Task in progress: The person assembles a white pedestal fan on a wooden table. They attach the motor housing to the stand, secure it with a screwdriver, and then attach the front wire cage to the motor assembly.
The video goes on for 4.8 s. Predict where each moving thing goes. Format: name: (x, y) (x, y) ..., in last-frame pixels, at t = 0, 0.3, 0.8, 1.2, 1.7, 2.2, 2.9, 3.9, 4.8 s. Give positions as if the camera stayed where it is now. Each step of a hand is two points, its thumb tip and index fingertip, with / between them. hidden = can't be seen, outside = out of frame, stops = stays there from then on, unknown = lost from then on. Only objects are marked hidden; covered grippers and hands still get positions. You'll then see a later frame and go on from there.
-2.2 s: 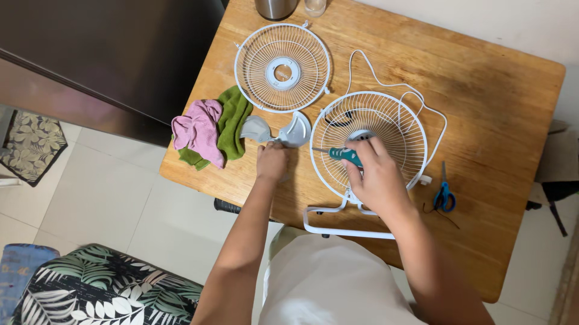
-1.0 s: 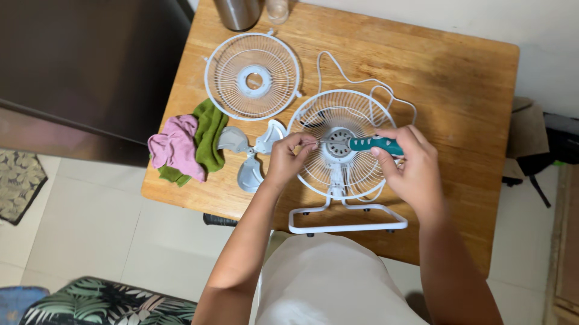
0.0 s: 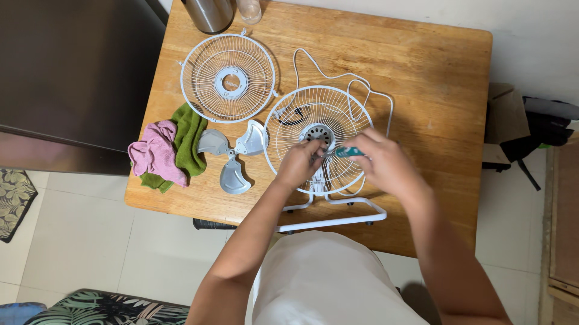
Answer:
teal-handled screwdriver: (344, 153) (338, 154) (330, 157) (325, 158) hidden hidden hidden (318, 152) (322, 153)
left hand: (320, 160)/(325, 147) (320, 157)/(323, 145) (314, 159)/(312, 148) (317, 160)/(314, 151) (316, 160)/(315, 154) (314, 161)/(312, 155) (312, 161)/(312, 155) (328, 160)/(326, 148) (336, 163)/(334, 148)
right hand: (354, 157)/(346, 144) (346, 161)/(337, 150) (336, 163)/(324, 153) (336, 159)/(322, 155) (332, 161)/(318, 156) (337, 161)/(321, 156) (335, 160)/(320, 155) (325, 154)/(313, 144) (326, 160)/(321, 145)

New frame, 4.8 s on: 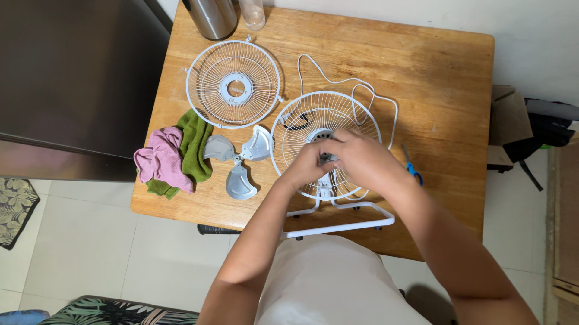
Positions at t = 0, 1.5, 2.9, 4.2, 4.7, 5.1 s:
left hand: (341, 167)/(339, 152) (342, 174)/(340, 145) (339, 168)/(332, 152) (336, 168)/(334, 158) (329, 165)/(323, 157) (331, 168)/(333, 158)
right hand: (332, 165)/(327, 150) (330, 161)/(338, 144) (334, 167)/(336, 149) (333, 163)/(345, 153) stops

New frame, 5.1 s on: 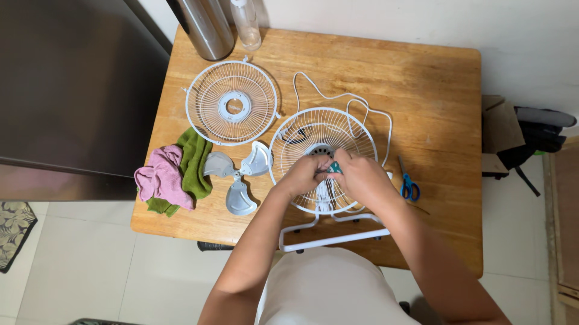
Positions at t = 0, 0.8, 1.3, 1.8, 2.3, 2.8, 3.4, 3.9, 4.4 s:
teal-handled screwdriver: (334, 168) (334, 167) (337, 165) (397, 144) (368, 146) stops
gray three-blade fan propeller: (237, 174) (237, 174) (237, 174) (237, 174) (237, 174) (237, 174) (235, 169) (240, 177) (223, 185)
left hand: (329, 177)/(330, 168) (327, 186)/(328, 160) (331, 184)/(329, 158) (341, 178)/(333, 157) (340, 187)/(331, 170) (329, 183)/(322, 170) (250, 178)/(228, 172) (245, 181)/(223, 175) (229, 193)/(206, 185)
right hand: (331, 175)/(341, 162) (332, 174)/(339, 165) (333, 174)/(338, 163) (397, 154)/(407, 150) (358, 159)/(359, 153) (379, 145)/(377, 135) (288, 183)/(287, 171) (267, 197)/(264, 184) (324, 155)/(323, 146)

